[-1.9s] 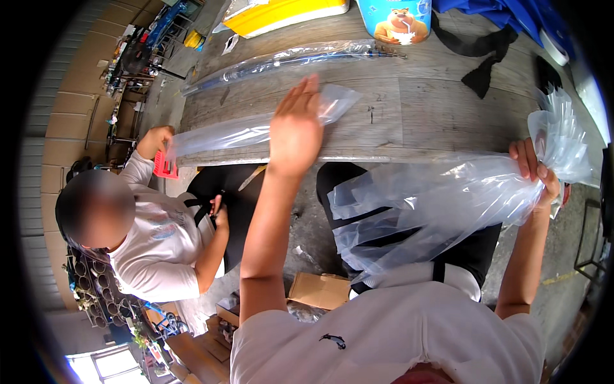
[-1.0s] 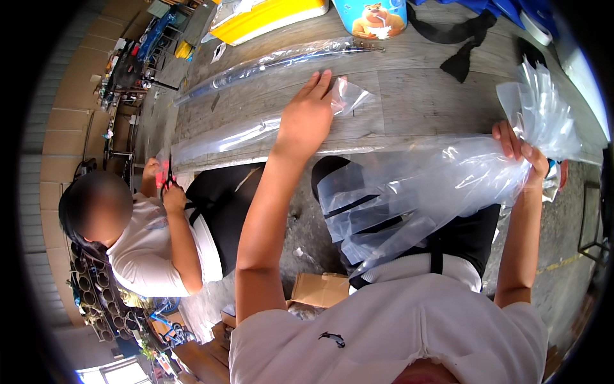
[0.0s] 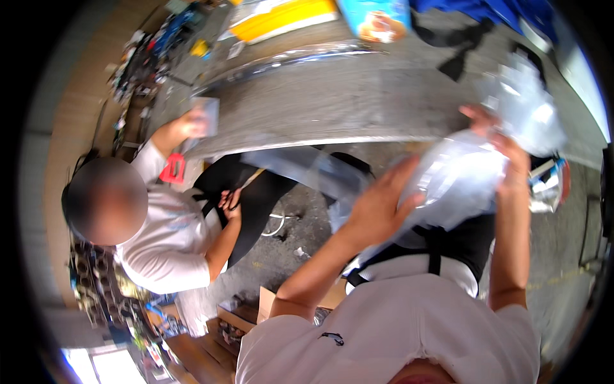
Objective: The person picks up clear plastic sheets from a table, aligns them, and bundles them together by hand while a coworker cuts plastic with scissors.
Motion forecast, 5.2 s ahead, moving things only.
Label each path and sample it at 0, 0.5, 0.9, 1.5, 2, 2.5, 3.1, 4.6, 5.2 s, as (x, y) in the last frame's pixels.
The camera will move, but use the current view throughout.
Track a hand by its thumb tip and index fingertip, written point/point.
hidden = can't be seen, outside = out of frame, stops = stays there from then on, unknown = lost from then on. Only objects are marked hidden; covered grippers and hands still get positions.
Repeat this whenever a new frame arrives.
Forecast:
bundle of clear plastic sleeves: (465, 171) (441, 174) (452, 171) (456, 170) (459, 171) (451, 185) (444, 179) (452, 173) (453, 177)
clear plastic sleeve: hidden (221, 127) (241, 111) (283, 115) (286, 117) (330, 148) hidden hidden hidden
clear plastic sleeve: hidden hidden hidden hidden hidden hidden (232, 117) (278, 117) (326, 147)
left hand: (418, 199)/(410, 160) (231, 127)/(189, 108) (286, 89)/(277, 78) (356, 102)/(359, 81) (362, 98)/(361, 79) (462, 121)/(434, 85) (282, 193)/(245, 169) (351, 99)/(350, 76) (458, 120)/(437, 89)
right hand: (497, 144)/(480, 124) (516, 136)/(506, 129) (516, 147)/(502, 127) (513, 149)/(502, 139) (509, 143)/(495, 127) (440, 164)/(435, 114) (520, 131)/(519, 145) (513, 142)/(498, 126) (443, 147)/(443, 108)

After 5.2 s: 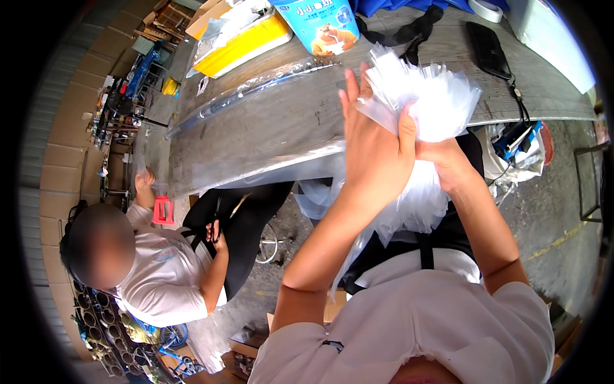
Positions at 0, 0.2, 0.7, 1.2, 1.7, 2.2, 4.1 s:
bundle of clear plastic sleeves: (420, 168) (423, 172) (424, 172) (429, 158) (421, 161) (421, 161) (417, 171)
clear plastic sleeve: (293, 167) (299, 171) (319, 155) hidden hidden hidden hidden
clear plastic sleeve: hidden hidden hidden hidden (204, 156) (234, 147) (294, 154)
left hand: (411, 112)/(387, 88) (409, 111)/(373, 78) (392, 123)/(373, 91) (375, 207)/(363, 177) (222, 163)/(182, 143) (289, 115)/(282, 113) (398, 104)/(378, 77)
right hand: (402, 142)/(397, 105) (411, 153)/(400, 112) (397, 163)/(389, 113) (471, 119)/(449, 111) (482, 100)/(474, 93) (479, 106)/(466, 99) (396, 145)/(386, 104)

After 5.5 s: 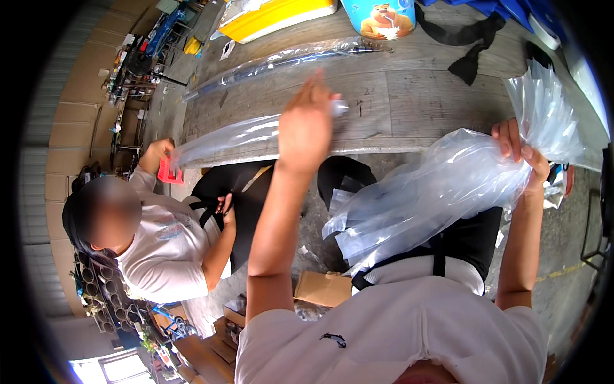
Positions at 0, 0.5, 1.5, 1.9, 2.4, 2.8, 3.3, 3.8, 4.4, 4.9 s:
bundle of clear plastic sleeves: (460, 178) (472, 175) (468, 201) (473, 182) (461, 182) (464, 181) (470, 178) (474, 181) (467, 208) (451, 184)
clear plastic sleeve: (257, 131) (281, 122) (345, 178) hidden hidden hidden hidden hidden hidden hidden
clear plastic sleeve: hidden hidden hidden hidden (218, 129) (261, 119) (282, 124) (284, 126) (345, 181) hidden
left hand: (329, 97)/(322, 76) (369, 96)/(362, 71) (474, 132)/(456, 93) (368, 243)/(360, 226) (212, 131)/(203, 111) (324, 96)/(323, 85) (364, 100)/(359, 74) (369, 96)/(362, 72) (468, 141)/(455, 129) (262, 204)/(224, 189)
right hand: (527, 149)/(511, 126) (525, 153)/(510, 136) (466, 186)/(453, 138) (535, 137)/(529, 141) (534, 142)/(521, 127) (533, 147)/(514, 118) (532, 156)/(512, 115) (523, 145)/(503, 124) (471, 179)/(462, 140) (531, 150)/(518, 138)

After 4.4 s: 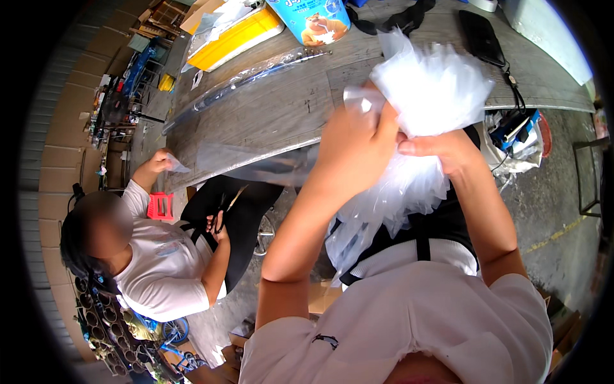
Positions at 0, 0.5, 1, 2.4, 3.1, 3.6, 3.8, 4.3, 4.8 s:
bundle of clear plastic sleeves: (411, 165) (403, 157) (407, 148) (416, 147) (420, 146) (409, 156) (408, 152) (413, 150) (416, 148)
clear plastic sleeve: hidden (201, 165) (216, 143) (245, 154) (298, 209) hidden hidden hidden hidden
clear plastic sleeve: hidden hidden hidden hidden hidden (186, 169) (196, 160) (228, 139) (243, 138)
left hand: (392, 104)/(386, 103) (239, 216)/(203, 207) (210, 137)/(212, 122) (298, 82)/(294, 65) (402, 155)/(377, 111) (209, 187)/(164, 176) (187, 157)/(184, 147) (286, 101)/(281, 89) (300, 104)/(295, 84)
right hand: (402, 136)/(390, 107) (469, 100)/(456, 95) (468, 103)/(461, 106) (449, 111)/(430, 94) (425, 118)/(406, 96) (473, 87)/(476, 104) (472, 93)/(463, 93) (472, 100)/(451, 81) (473, 108)/(450, 92)

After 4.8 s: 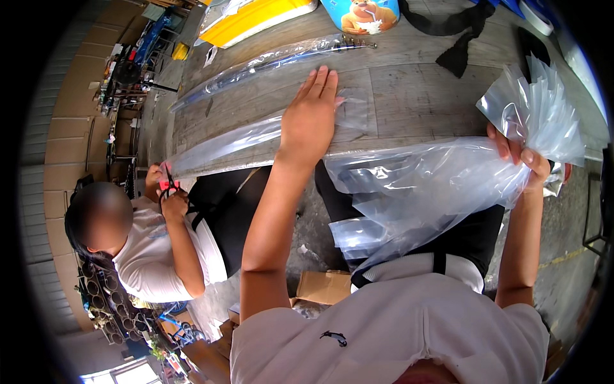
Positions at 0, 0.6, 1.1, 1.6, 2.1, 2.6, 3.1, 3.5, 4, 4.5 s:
bundle of clear plastic sleeves: (460, 178) (454, 182) (461, 184) (444, 176) (453, 181) (450, 178) (451, 178) (450, 187) (452, 197) (441, 183)
clear plastic sleeve: (267, 130) (316, 158) (332, 188) hidden hidden hidden hidden hidden hidden hidden
clear plastic sleeve: hidden hidden hidden (217, 151) (231, 134) (261, 129) (262, 130) (309, 163) (324, 174) hidden
left hand: (338, 98)/(334, 74) (441, 103)/(432, 86) (451, 175)/(431, 142) (215, 176)/(169, 161) (286, 103)/(279, 87) (336, 102)/(330, 77) (332, 98)/(328, 76) (461, 136)/(445, 106) (451, 176)/(431, 131) (286, 220)/(254, 200)
right hand: (528, 154)/(509, 126) (467, 168)/(461, 111) (468, 167)/(461, 120) (519, 146)/(503, 128) (517, 155)/(502, 131) (517, 158)/(498, 112) (510, 155)/(496, 128) (459, 164)/(461, 112) (456, 182)/(443, 124) (530, 124)/(523, 132)

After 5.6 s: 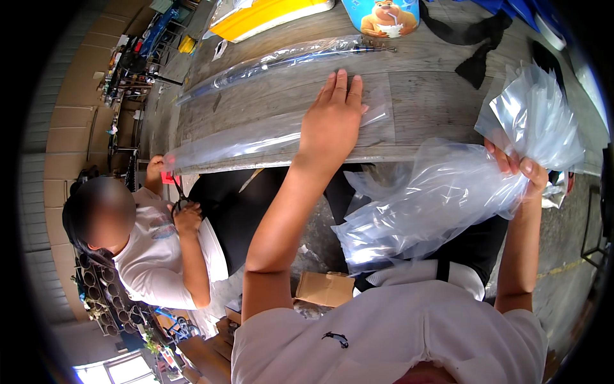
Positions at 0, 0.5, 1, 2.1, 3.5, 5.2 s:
bundle of clear plastic sleeves: (465, 187) (468, 186) (475, 205) (479, 196) (471, 181) (448, 192)
clear plastic sleeve: (276, 134) (274, 135) (339, 172) (369, 196) hidden hidden
left hand: (363, 107)/(356, 80) (357, 107)/(354, 82) (482, 145)/(460, 98) (434, 218)/(420, 160) (352, 101)/(350, 76) (313, 203)/(290, 182)
right hand: (528, 161)/(507, 133) (523, 166)/(499, 129) (475, 173)/(470, 120) (507, 175)/(489, 170) (532, 161)/(517, 141) (518, 161)/(496, 117)

